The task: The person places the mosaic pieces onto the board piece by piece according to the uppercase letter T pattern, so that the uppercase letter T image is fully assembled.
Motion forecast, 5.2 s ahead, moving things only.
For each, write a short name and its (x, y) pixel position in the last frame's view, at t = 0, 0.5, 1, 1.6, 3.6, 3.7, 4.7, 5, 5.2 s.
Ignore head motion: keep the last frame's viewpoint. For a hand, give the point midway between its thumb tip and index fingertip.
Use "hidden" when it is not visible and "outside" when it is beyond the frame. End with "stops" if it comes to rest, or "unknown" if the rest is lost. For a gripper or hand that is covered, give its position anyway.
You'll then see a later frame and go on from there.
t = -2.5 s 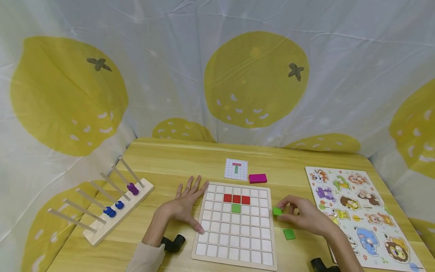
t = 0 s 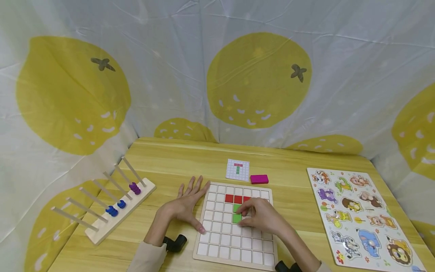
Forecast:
green square mosaic tile: (291, 235) (291, 235) (291, 235) (291, 235) (288, 227) (285, 223) (237, 230) stops
right hand: (234, 221) (264, 219) (283, 236) (284, 239) (280, 230) (276, 226) (229, 235) stops

